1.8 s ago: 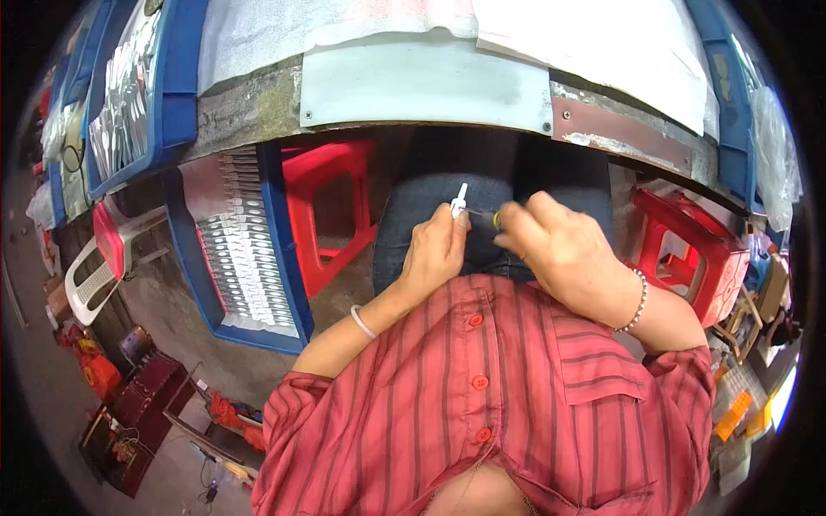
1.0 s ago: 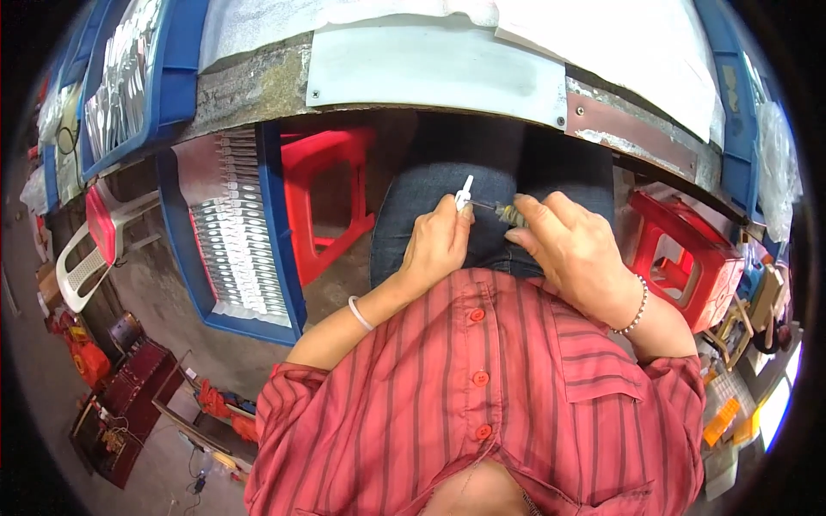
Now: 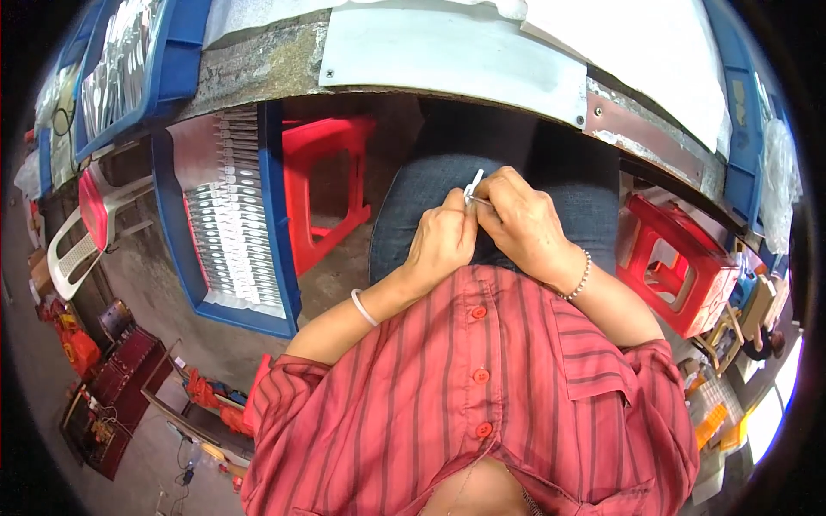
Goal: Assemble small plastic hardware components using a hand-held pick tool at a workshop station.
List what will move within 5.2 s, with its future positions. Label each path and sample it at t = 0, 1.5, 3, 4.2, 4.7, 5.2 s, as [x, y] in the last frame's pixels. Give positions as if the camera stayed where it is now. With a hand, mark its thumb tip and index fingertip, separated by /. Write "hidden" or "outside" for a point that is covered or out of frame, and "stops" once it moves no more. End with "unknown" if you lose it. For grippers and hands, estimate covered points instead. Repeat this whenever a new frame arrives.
small screwdriver with yellow and black handle: [492, 206] [518, 221] [494, 209] [503, 213] hidden hidden
silver drawing compass with white cap: [470, 196] [470, 198] [470, 199] [450, 187] [422, 179] [452, 190]
left hand: [470, 208]/[464, 209] [475, 204]/[473, 212] [472, 209]/[468, 209] [455, 197]/[462, 207] [432, 191]/[434, 203] [460, 193]/[464, 210]
right hand: [484, 206]/[487, 197] [532, 244]/[529, 215] [486, 209]/[490, 200] [480, 218]/[488, 201] [469, 225]/[480, 209] [629, 176]/[636, 176]

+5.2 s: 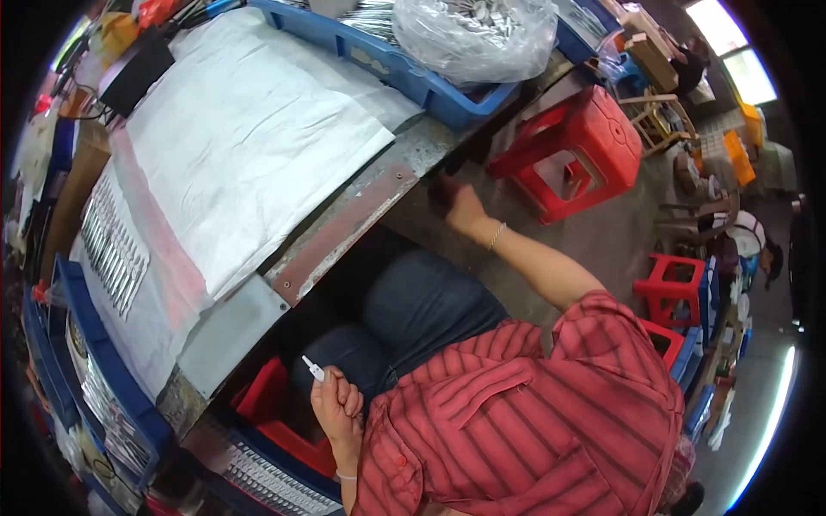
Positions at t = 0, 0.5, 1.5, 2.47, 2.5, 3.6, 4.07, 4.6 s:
small screwdriver with yellow and black handle: hidden hidden [76, 318] [46, 312] [46, 314] [360, 358] [353, 352] [347, 335]
silver drawing compass with white cap: [319, 374] [333, 369] [325, 362] [330, 362] [331, 360] [339, 378] [339, 374] [331, 384]
left hand: [324, 371]/[337, 376] [338, 369]/[350, 373] [341, 360]/[352, 358] [343, 360]/[356, 356] [345, 360]/[358, 356] [355, 380]/[368, 373] [352, 380]/[350, 376] [339, 389]/[345, 363]
right hand: [431, 200]/[436, 191] [449, 247]/[448, 239] [81, 315]/[79, 311] [60, 329]/[60, 321] [59, 332]/[60, 325] [348, 376]/[336, 372] [343, 376]/[339, 365] [342, 343]/[320, 343]

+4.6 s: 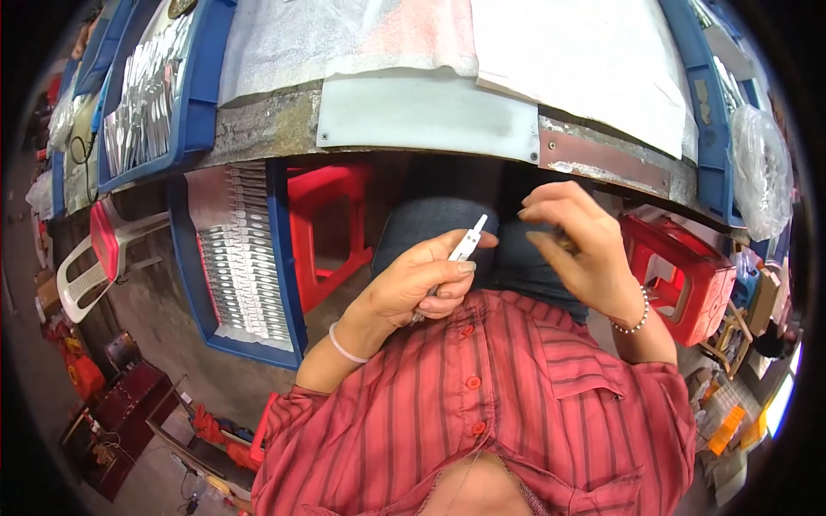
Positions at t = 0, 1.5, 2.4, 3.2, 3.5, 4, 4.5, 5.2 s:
small screwdriver with yellow and black handle: [563, 239] outside [501, 255] [455, 239] [457, 228] [455, 230] [534, 234] [502, 212]
silver drawing compass with white cap: [461, 253] outside hidden hidden hidden hidden hidden hidden
silver drawing compass with white cap: hidden hidden hidden hidden hidden outside [424, 240] [451, 262]
left hand: [470, 266]/[492, 247] [483, 218]/[470, 187] [464, 226]/[429, 186] outside outside outside [414, 249]/[424, 230] [451, 267]/[461, 275]
right hand: [540, 237]/[534, 219] outside [500, 266]/[467, 203] [453, 251]/[434, 222] [453, 241]/[429, 221] [451, 244]/[427, 221] [510, 245]/[507, 236] [479, 217]/[473, 216]

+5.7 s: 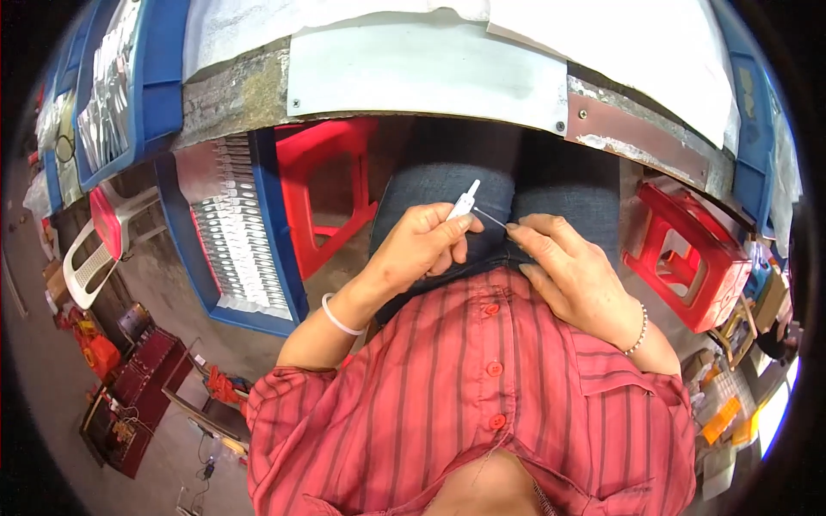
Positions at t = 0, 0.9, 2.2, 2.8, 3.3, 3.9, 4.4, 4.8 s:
small screwdriver with yellow and black handle: [510, 230] [502, 230] [507, 223] [508, 226] [506, 211] [503, 212] [495, 219] [507, 211]
silver drawing compass with white cap: [457, 215] [463, 211] [460, 198] stops
left hand: [465, 218]/[477, 230] [468, 217]/[464, 222] [463, 205]/[458, 211] [465, 208]/[464, 221] [464, 204]/[458, 211] [462, 202]/[460, 207] [464, 204]/[466, 220] [466, 205]/[466, 218]
right hand: [535, 270]/[518, 229] [514, 241]/[510, 217] [505, 238]/[493, 204] [520, 249]/[503, 212] [501, 221]/[495, 210] [500, 233]/[485, 203] [519, 255]/[498, 218] [518, 219]/[501, 203]

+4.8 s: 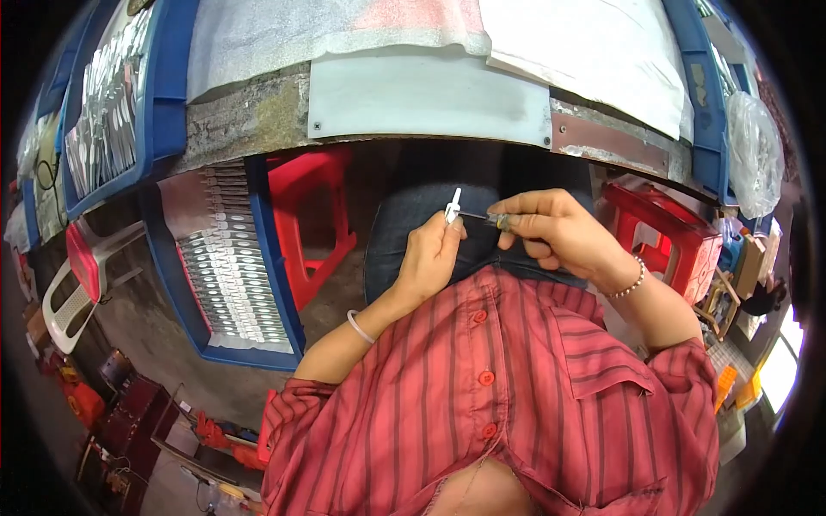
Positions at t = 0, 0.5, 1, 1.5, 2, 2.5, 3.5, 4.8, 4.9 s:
small screwdriver with yellow and black handle: [501, 221] [481, 227] [501, 229] [492, 226] [497, 222] [495, 219] hidden [499, 231] [499, 231]
silver drawing compass with white cap: [450, 215] [455, 217] [456, 213] [450, 214] [448, 214] [453, 211] [449, 219] [445, 233] [444, 237]
left hand: [458, 221]/[458, 233] [460, 222]/[454, 229] [459, 217]/[456, 224] [456, 221]/[459, 237] [455, 218]/[452, 227] [457, 220]/[452, 224] [459, 229]/[467, 222] [439, 238]/[443, 235] [437, 239]/[442, 234]
right hand: [512, 227]/[494, 214] [505, 249]/[484, 224] [500, 241]/[484, 215] [512, 255]/[495, 225] [499, 233]/[486, 215] [494, 237]/[480, 214] [476, 256]/[470, 242] [432, 265]/[449, 283] [430, 268]/[447, 285]

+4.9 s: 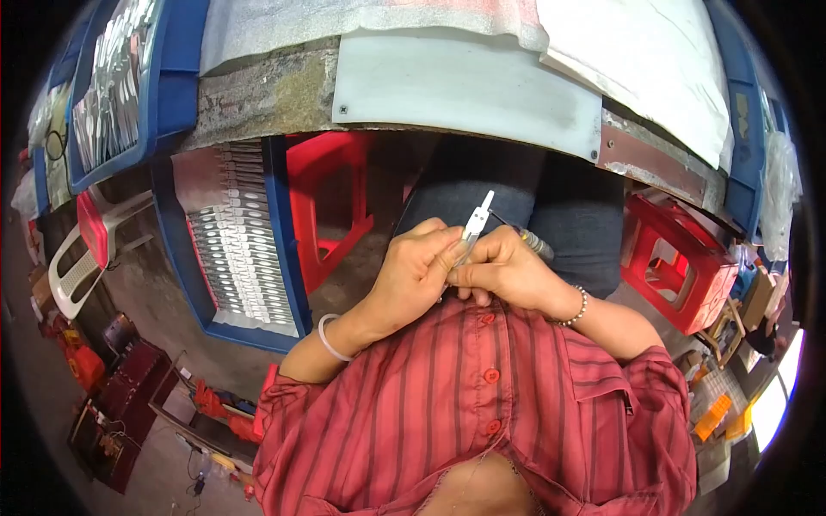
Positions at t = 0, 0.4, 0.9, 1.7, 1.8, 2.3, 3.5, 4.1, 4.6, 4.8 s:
silver drawing compass with white cap: [469, 239] [460, 236] [452, 246] [442, 248] [433, 245] [389, 251] [195, 208] [206, 200] [191, 224] [191, 224]
left hand: [461, 240]/[466, 236] [452, 244]/[462, 233] [444, 258]/[449, 244] [435, 236]/[474, 237] [424, 238]/[462, 246] [391, 240]/[419, 244] [306, 282]/[291, 274] [300, 282]/[288, 275] [321, 285]/[310, 276] [380, 270]/[364, 250]
right hand: [450, 270]/[466, 289] [446, 271]/[456, 290] [439, 287]/[444, 299] [440, 275]/[438, 290] [443, 272]/[440, 288] [437, 289]/[397, 277] [200, 199]/[198, 194] [213, 187]/[210, 183] [290, 215]/[278, 205] [483, 202]/[472, 170]

